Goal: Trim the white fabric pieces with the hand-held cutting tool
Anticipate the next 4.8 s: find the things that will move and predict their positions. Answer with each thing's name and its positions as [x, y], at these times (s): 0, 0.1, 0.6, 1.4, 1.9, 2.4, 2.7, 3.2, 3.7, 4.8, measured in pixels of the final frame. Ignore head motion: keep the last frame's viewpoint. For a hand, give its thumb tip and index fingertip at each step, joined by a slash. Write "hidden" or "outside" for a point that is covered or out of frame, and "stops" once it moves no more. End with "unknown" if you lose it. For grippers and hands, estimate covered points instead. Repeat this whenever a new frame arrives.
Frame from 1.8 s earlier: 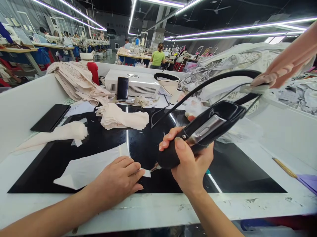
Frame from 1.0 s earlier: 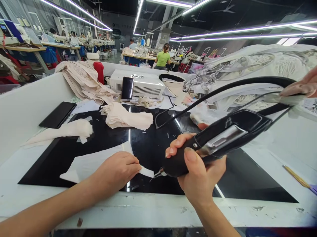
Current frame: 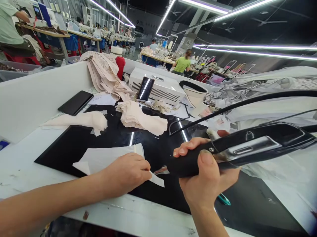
black hand-held electric cutter: [238, 150] [235, 149] [243, 158] [238, 160] [248, 169] [238, 145] [231, 150] [217, 140] [209, 133] [213, 136]
white fabric piece: [111, 159] [111, 160] [111, 160] [111, 159] [111, 160] [137, 172] [128, 187] [130, 180] [125, 182] [128, 182]
left hand: [143, 173]/[144, 180] [144, 174]/[144, 180] [141, 173]/[142, 181] [145, 174]/[144, 181] [142, 173]/[143, 181] [139, 161]/[138, 168] [139, 166]/[134, 175] [144, 169]/[152, 161] [139, 168]/[141, 161] [141, 173]/[145, 163]
right hand: [199, 143]/[219, 138] [196, 143]/[216, 137] [206, 149]/[232, 136] [199, 151]/[224, 137] [209, 157]/[237, 143] [214, 139]/[234, 140] [205, 140]/[218, 142] [195, 135]/[208, 135] [188, 130]/[201, 127] [187, 130]/[199, 132]

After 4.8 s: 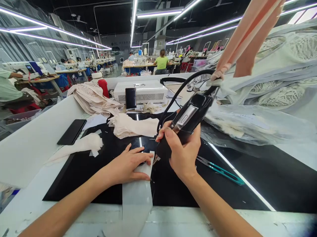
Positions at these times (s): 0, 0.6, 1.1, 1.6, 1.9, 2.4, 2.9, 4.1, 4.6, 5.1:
black hand-held electric cutter: [185, 124] [184, 130] [186, 132] [183, 134] [186, 138] [186, 137] [207, 141] [216, 140] [172, 117] [171, 120]
white fabric piece: [137, 194] [137, 196] [137, 197] [136, 198] [133, 204] hidden hidden [136, 191] stops
right hand: [163, 126]/[176, 124] [161, 132]/[174, 128] [160, 137]/[171, 131] [157, 140]/[167, 132] [160, 142]/[174, 132] [161, 142]/[177, 132] [174, 141]/[191, 137] [185, 142]/[201, 124] [153, 121]/[166, 117] [152, 123]/[164, 120]

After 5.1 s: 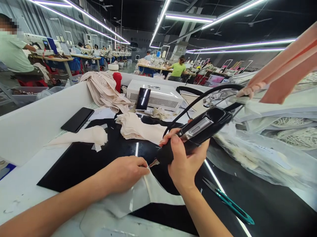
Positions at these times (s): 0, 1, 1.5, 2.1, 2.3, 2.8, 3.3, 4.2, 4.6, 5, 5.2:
white fabric piece: [131, 196] [132, 201] [132, 200] [132, 200] [132, 200] [133, 201] [131, 184] [128, 183] stops
left hand: [141, 171]/[147, 176] [141, 175]/[151, 180] [141, 177]/[152, 182] [140, 178]/[152, 185] [141, 180]/[152, 185] [142, 182]/[152, 188] [145, 191]/[165, 198] [140, 195]/[164, 202] [144, 195]/[162, 201] [149, 196]/[162, 201] [148, 195]/[162, 201]
right hand: [171, 133]/[184, 133] [188, 142]/[202, 138] [182, 142]/[200, 141] [183, 146]/[200, 146] [181, 146]/[197, 145] [188, 151]/[206, 149] [222, 174]/[241, 172] [210, 168]/[227, 163] [205, 163]/[223, 151] [196, 154]/[218, 142] [194, 153]/[214, 142]

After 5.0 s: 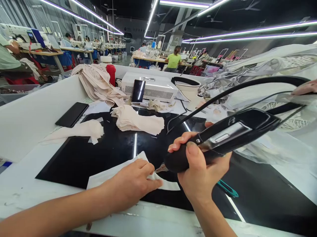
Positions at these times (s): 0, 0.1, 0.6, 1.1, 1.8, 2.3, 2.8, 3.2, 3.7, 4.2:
black hand-held electric cutter: [220, 140] [218, 137] [239, 133] stops
white fabric piece: [126, 170] [125, 170] [137, 181] [131, 180] [127, 162] [142, 116] [142, 121] stops
white fabric piece: [79, 130] [79, 130] [79, 130] [79, 130] [79, 130] [79, 130] [79, 130] [79, 130] [85, 128] [75, 157]
left hand: [146, 181]/[158, 184] [145, 180]/[158, 184] [149, 167]/[153, 168] [148, 158]/[148, 160] [134, 126]/[128, 131] [130, 97]/[129, 101] unknown
right hand: [186, 137]/[207, 124] [184, 137]/[203, 125] [203, 140]/[227, 128] [162, 169]/[161, 167] [128, 141]/[124, 143] [155, 119]/[152, 117] [162, 116]/[161, 112] [158, 124]/[155, 122] [140, 141]/[136, 141] [104, 157]/[109, 146]

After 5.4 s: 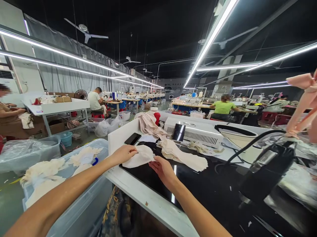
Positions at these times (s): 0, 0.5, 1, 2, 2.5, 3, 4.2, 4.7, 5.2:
white fabric piece: [140, 156] [155, 171] [171, 205] [168, 206] [188, 200] [165, 196] [170, 185] [172, 190] [168, 189]
left hand: [138, 152]/[136, 155] [157, 161]/[150, 169] [178, 221]/[172, 193] [178, 185]/[167, 196] [182, 202]/[172, 209] [154, 178]/[153, 182] [175, 196]/[181, 197] [179, 208]/[185, 208] [191, 215]/[185, 218]
right hand: [153, 153]/[150, 154] [169, 163]/[172, 168] [192, 183]/[193, 188] [179, 215]/[179, 227] unknown

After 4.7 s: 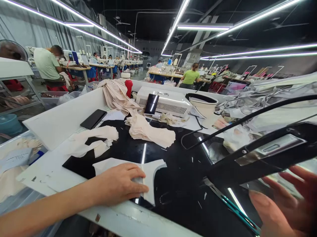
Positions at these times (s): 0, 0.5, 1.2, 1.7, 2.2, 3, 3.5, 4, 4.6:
black hand-held electric cutter: [263, 156] [256, 156] [235, 183] [220, 179] [212, 178] [209, 176] stops
white fabric piece: [136, 171] [132, 171] [130, 172] [130, 172] [130, 170] stops
left hand: [141, 193]/[147, 190] [152, 198]/[146, 201] [149, 199]/[144, 205] [151, 202]/[150, 204] [152, 194]/[149, 195] [150, 196]/[153, 200] [149, 201]/[151, 199] stops

